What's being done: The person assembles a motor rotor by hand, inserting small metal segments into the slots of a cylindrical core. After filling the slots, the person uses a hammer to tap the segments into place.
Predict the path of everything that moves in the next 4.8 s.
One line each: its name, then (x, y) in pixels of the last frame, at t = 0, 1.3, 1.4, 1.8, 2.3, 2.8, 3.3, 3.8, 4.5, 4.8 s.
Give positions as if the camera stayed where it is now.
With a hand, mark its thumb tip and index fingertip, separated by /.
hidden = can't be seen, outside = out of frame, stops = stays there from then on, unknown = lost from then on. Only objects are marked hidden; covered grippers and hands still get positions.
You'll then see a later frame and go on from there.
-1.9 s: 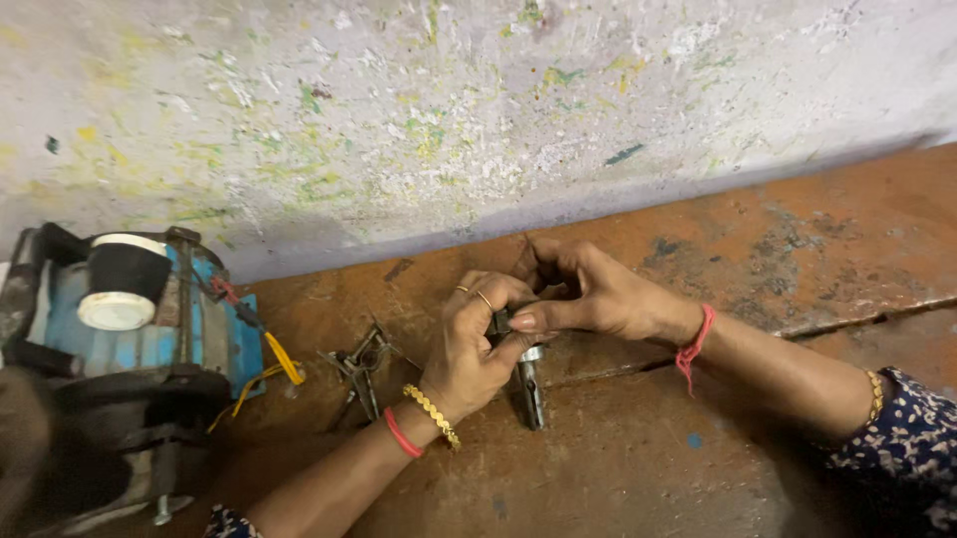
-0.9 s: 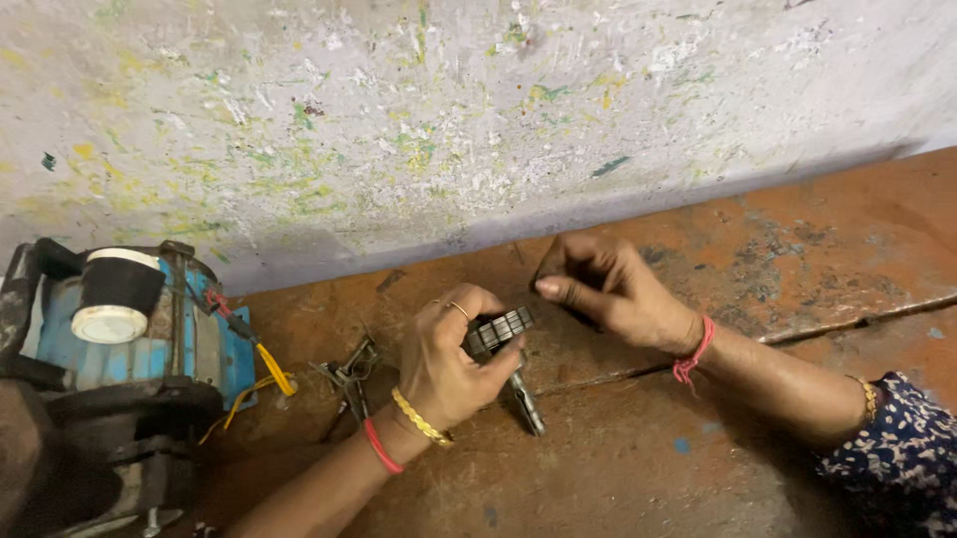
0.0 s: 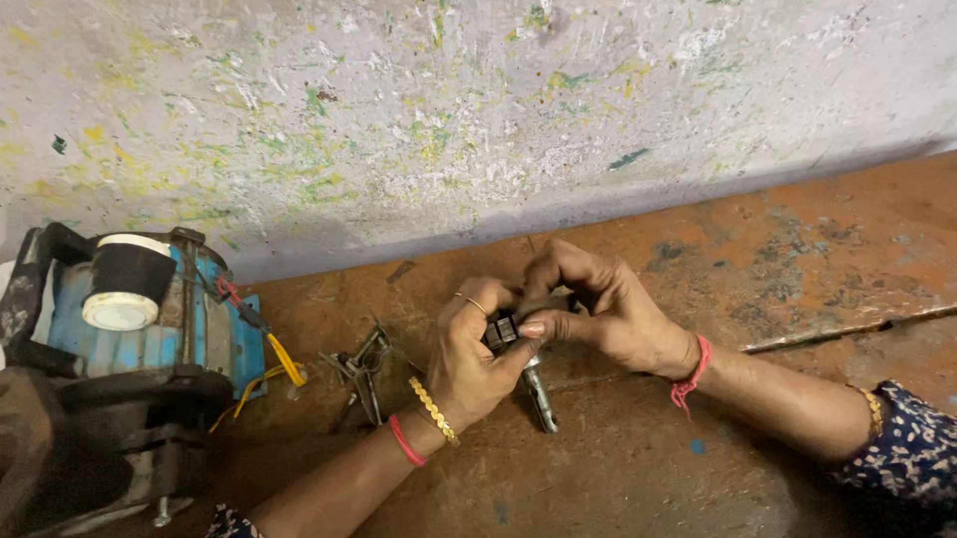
slotted motor rotor with shaft: (511, 333) (511, 337) (514, 336) (512, 335) (511, 336) (517, 336) (521, 341) (513, 347) (502, 304) (506, 312)
small dark piece of sandpaper: (550, 303) hidden hidden hidden hidden (583, 329) hidden hidden (537, 271) (556, 288)
left hand: (539, 329)/(514, 313) (548, 337)/(522, 321) (549, 342)/(526, 323) (547, 340)/(522, 320) (548, 336)/(519, 321) (548, 343)/(528, 320) (562, 353)/(550, 327) (542, 348)/(531, 324) (516, 308)/(506, 285) (521, 316)/(513, 289)
right hand: (530, 334)/(537, 313) (527, 339)/(495, 284) (545, 333)/(502, 280) (523, 335)/(500, 283) (527, 333)/(496, 274) (564, 326)/(512, 266) (547, 335)/(513, 289) (537, 350)/(511, 306) (557, 266)/(564, 260) (570, 298)/(557, 282)

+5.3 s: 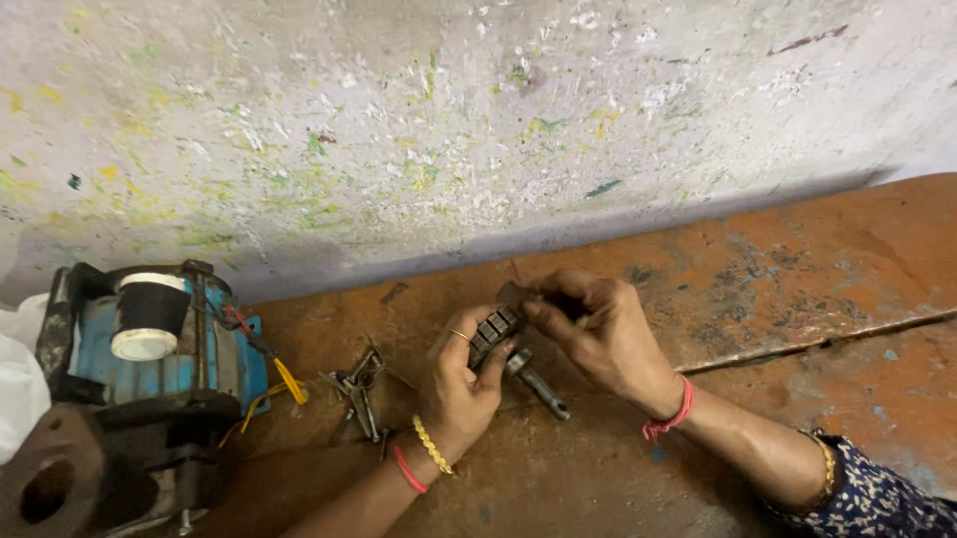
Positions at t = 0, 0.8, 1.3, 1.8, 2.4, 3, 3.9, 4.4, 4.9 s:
slotted motor rotor with shaft: (498, 338) (516, 363) (510, 372) (514, 367) (522, 362) (521, 351) (512, 360) stops
small dark piece of sandpaper: (516, 296) (526, 323) (545, 346) (570, 375) (566, 365) hidden hidden hidden hidden
left hand: (504, 343)/(497, 315) (517, 374)/(513, 336) (520, 339)/(517, 329) (520, 342)/(521, 342) (525, 337)/(523, 335) (546, 386)/(545, 312) (546, 395)/(539, 312) (539, 390)/(534, 306) (539, 390)/(535, 310)
right hand: (537, 311)/(532, 299) (539, 327)/(551, 327) (546, 370)/(538, 334) (554, 377)/(567, 372) (555, 378)/(579, 373) (552, 360)/(567, 348) (535, 360)/(544, 338) (527, 345)/(536, 333) (531, 337)/(531, 327)

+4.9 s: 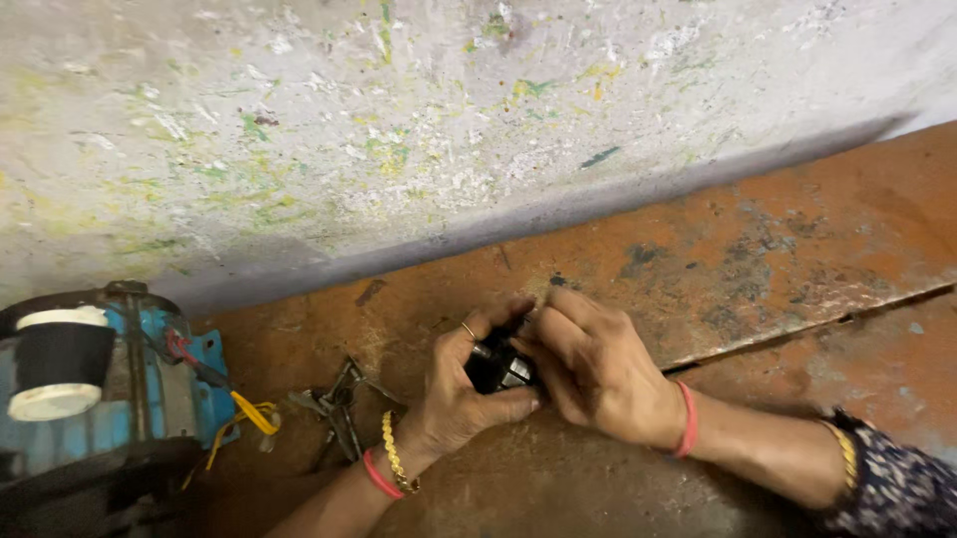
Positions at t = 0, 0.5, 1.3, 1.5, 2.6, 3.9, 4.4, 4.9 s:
small dark piece of sandpaper: hidden hidden hidden hidden (528, 348) (500, 344) stops
left hand: (534, 401)/(525, 307) (531, 402)/(526, 308) (535, 412)/(529, 315) (533, 415)/(526, 315) (542, 426)/(505, 304) (540, 406)/(510, 302) stops
right hand: (522, 344)/(522, 334) (516, 345)/(525, 336) (523, 356)/(541, 360) (525, 357)/(540, 361) (538, 378)/(547, 348) (529, 347)/(522, 333) (536, 364)/(521, 348) (554, 356)/(513, 334)

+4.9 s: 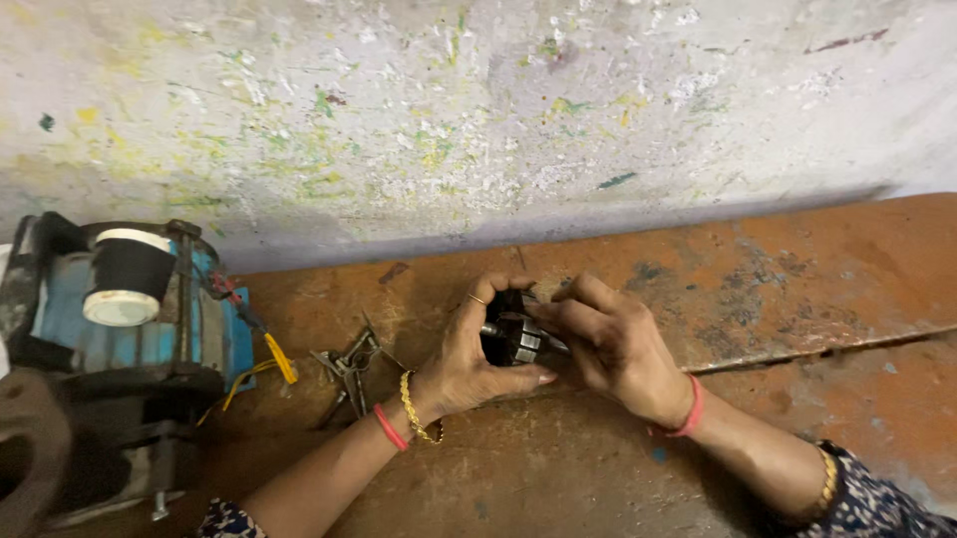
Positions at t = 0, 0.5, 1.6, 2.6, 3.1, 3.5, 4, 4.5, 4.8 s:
slotted motor rotor with shaft: (511, 330) (516, 325) (511, 327) (511, 334) (512, 333) (510, 333) (517, 338) (520, 357) (515, 351)
small dark piece of sandpaper: (519, 317) (511, 316) (515, 319) (523, 322) (509, 326) (504, 328) (571, 309) (553, 330) (555, 331)
left hand: (548, 380)/(530, 286) (549, 377)/(523, 274) (544, 380)/(522, 282) (547, 384)/(520, 294) (546, 381)/(523, 297) (545, 382)/(518, 294) (558, 394)/(514, 271) (561, 408)/(521, 302) (557, 402)/(527, 300)
right hand: (565, 335)/(533, 308) (564, 339)/(528, 312) (572, 340)/(540, 322) (557, 336)/(548, 314) (561, 357)/(528, 314) (560, 358)/(526, 318) (581, 305)/(566, 286) (551, 344)/(535, 317) (553, 349)/(540, 315)

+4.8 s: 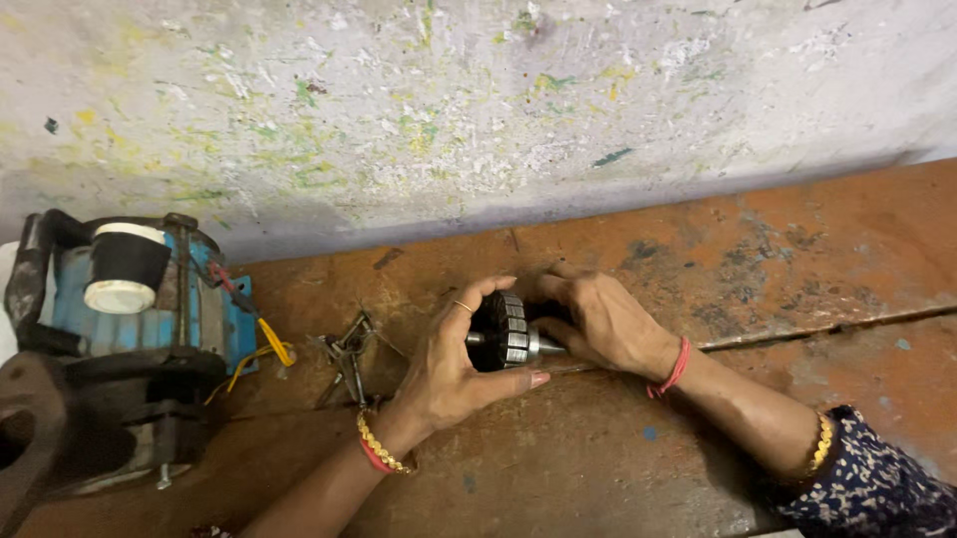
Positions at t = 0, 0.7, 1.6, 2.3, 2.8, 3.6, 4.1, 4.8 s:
slotted motor rotor with shaft: (502, 332) (487, 301) (487, 311) stops
small dark piece of sandpaper: (544, 311) (543, 296) (561, 293) (543, 280) (522, 280) (526, 286) (532, 289) (516, 281)
left hand: (540, 381)/(511, 281) (494, 314)/(493, 285) (483, 292)/(482, 277) (521, 344)/(462, 244) (520, 342)/(504, 262) (522, 337)/(495, 268) stops
right hand: (543, 329)/(529, 296) (521, 314)/(532, 303) (557, 318)/(547, 300) (534, 295)/(527, 278) (513, 285)/(540, 276) (522, 297)/(549, 294) stops

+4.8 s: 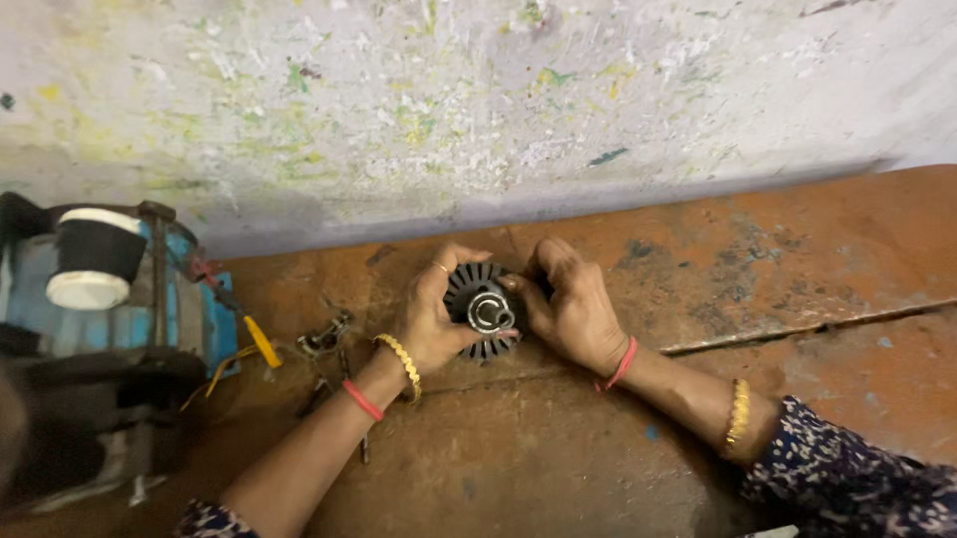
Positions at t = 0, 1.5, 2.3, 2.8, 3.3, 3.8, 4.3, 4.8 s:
right hand: (522, 294)/(548, 294) (519, 283)/(546, 284) (509, 286)/(533, 285) (506, 288)/(533, 285) (507, 271)/(535, 274) stops

